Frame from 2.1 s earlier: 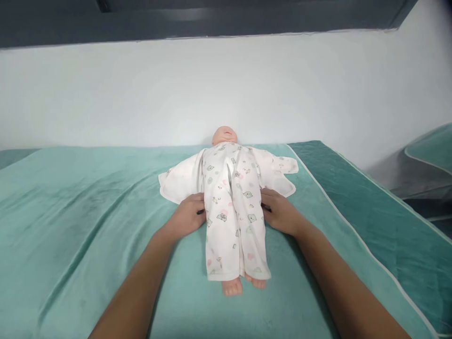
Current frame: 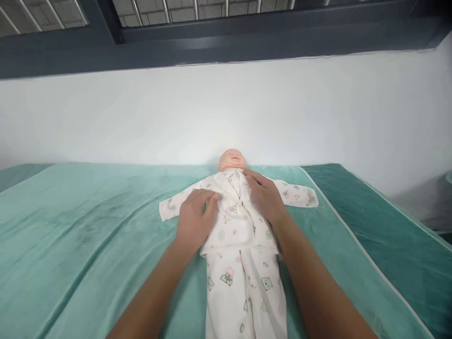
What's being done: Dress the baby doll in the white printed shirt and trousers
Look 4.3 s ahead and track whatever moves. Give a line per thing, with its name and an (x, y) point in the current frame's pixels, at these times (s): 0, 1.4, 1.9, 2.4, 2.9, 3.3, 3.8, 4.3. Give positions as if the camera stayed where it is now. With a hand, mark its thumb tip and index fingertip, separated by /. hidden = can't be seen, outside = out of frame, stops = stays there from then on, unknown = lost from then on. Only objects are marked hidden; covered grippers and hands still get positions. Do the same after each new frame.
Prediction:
left hand: (219, 197)/(224, 206) (237, 168)/(236, 170) (240, 169)/(236, 170) (235, 175)/(234, 167) (235, 176)/(236, 170) (237, 172)/(238, 173) (237, 173)/(239, 175) (235, 170)/(235, 174)
right hand: (250, 177)/(240, 175) (240, 168)/(237, 169) (236, 175)/(235, 172) (233, 179)/(237, 171) (233, 180)/(237, 173) (241, 171)/(239, 174) (242, 170)/(246, 182) (242, 168)/(241, 181)

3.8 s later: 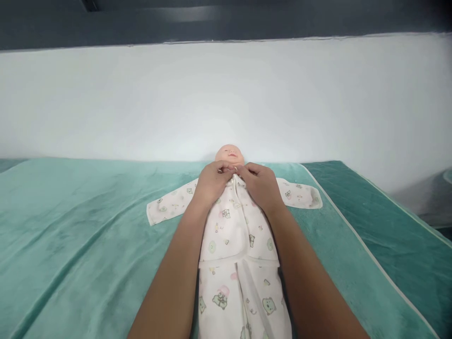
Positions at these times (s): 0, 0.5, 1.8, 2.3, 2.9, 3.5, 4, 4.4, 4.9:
left hand: (235, 171)/(237, 174) (232, 169)/(232, 173) (224, 184)/(235, 177) (232, 185)/(235, 186) (233, 185)/(235, 190) (235, 186)/(240, 195) (236, 188)/(237, 200) (234, 189)/(233, 196) (240, 201)/(236, 211)
right hand: (240, 168)/(245, 182) (240, 166)/(239, 181) (240, 193)/(243, 190) (241, 191)/(245, 198) (241, 190)/(243, 189) (237, 200)/(240, 190) (238, 202)/(239, 194) (244, 209)/(248, 209) (249, 213)/(268, 222)

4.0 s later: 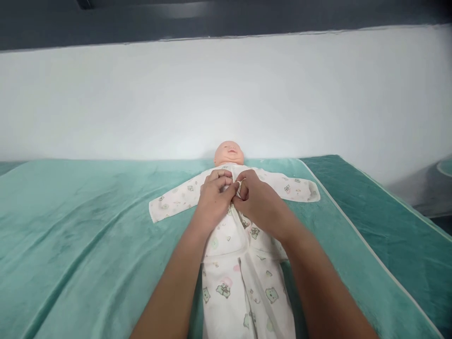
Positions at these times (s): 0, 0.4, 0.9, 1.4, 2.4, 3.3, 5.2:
left hand: (236, 183)/(237, 195) (234, 185)/(233, 192) (240, 196)/(236, 205) (244, 204)/(236, 213) (243, 206)/(239, 204) (237, 213)/(238, 207) (231, 180)/(238, 169)
right hand: (238, 197)/(239, 189) (244, 203)/(248, 203) (249, 207)/(267, 215) (247, 199)/(262, 212) (240, 194)/(252, 212) (244, 202)/(242, 201) (237, 179)/(229, 172)

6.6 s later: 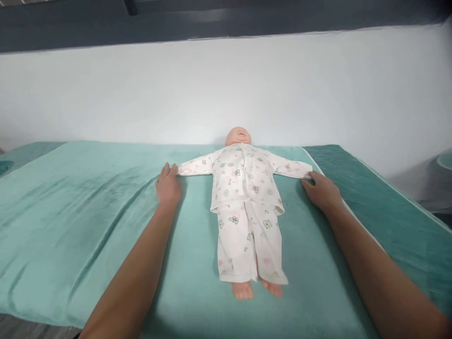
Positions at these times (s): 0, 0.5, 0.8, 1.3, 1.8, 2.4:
left hand: (173, 180)/(176, 165) (188, 174)/(187, 166) (189, 177)/(184, 168) (200, 226)/(202, 216) (230, 280)/(232, 277) (228, 287)/(227, 285)
right hand: (303, 180)/(306, 173) (303, 180)/(306, 173) (304, 181)/(306, 177) (290, 205)/(292, 189) (280, 285)/(280, 275) (302, 298)/(298, 284)

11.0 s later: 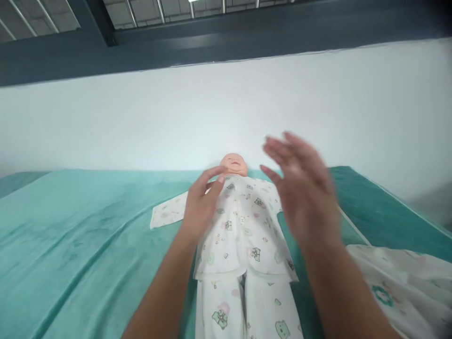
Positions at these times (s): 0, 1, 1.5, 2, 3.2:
left hand: (224, 177)/(228, 170) (232, 190)/(243, 181) (233, 192)/(239, 188) (233, 203)/(242, 195) (236, 199)/(239, 199)
right hand: (270, 172)/(270, 147) (244, 187)/(236, 176) (253, 187)/(243, 180) (255, 210)/(241, 204) (244, 213)/(231, 204)

